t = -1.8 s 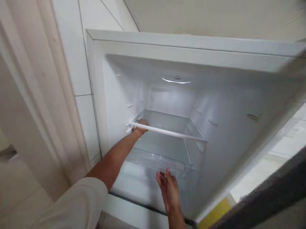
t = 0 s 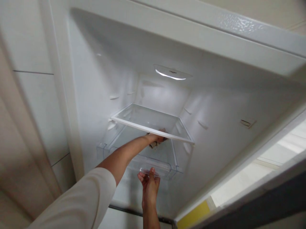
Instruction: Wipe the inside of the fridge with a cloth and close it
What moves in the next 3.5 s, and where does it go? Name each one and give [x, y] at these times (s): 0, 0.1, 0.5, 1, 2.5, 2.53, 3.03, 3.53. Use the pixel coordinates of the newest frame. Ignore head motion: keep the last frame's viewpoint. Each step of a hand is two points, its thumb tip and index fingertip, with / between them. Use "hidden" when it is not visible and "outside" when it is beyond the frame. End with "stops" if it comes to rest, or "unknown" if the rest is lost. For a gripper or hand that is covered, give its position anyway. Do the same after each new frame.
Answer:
beige patterned cloth: [154, 142] [153, 144] [149, 160] [142, 151] [113, 131] [113, 131] [113, 129] [122, 119]

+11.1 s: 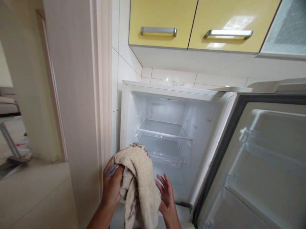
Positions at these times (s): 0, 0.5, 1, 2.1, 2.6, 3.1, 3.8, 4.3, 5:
beige patterned cloth: [138, 181] [131, 193] [124, 204] [116, 198] [122, 160] [139, 151] [166, 122] [146, 124] [146, 119]
right hand: [161, 203]/[163, 177] [151, 214]/[149, 194] [163, 200]/[163, 193] [132, 214]/[132, 178] [118, 213]/[127, 161] [149, 165]/[154, 140] [163, 125]/[178, 117] [146, 128]/[147, 118] [144, 120]/[145, 118]

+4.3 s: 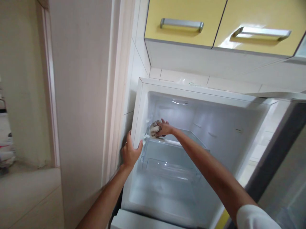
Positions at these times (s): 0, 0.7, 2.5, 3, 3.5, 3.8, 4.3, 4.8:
beige patterned cloth: [155, 130] [153, 124] [211, 114] [194, 114] [167, 107] [155, 107] [153, 116] [153, 108]
left hand: [140, 140]/[130, 131] [140, 142]/[128, 136] [140, 141]/[124, 135] [140, 142]/[128, 136] stops
right hand: [156, 135]/[156, 122] [151, 125]/[151, 122] [196, 116]/[194, 112] [191, 113]/[190, 110] [166, 106]/[170, 102] [156, 106]/[156, 101] [154, 112]/[154, 108] [153, 109]/[156, 100]

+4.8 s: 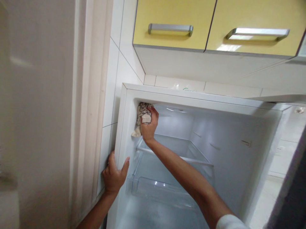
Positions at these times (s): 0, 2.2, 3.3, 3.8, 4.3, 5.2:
beige patterned cloth: [143, 118] [152, 149] [152, 116] [181, 119] [194, 119] outside
right hand: [143, 118]/[146, 108] [159, 144]/[158, 143] [153, 115]/[151, 113] [180, 118]/[178, 118] [199, 114]/[200, 114] outside

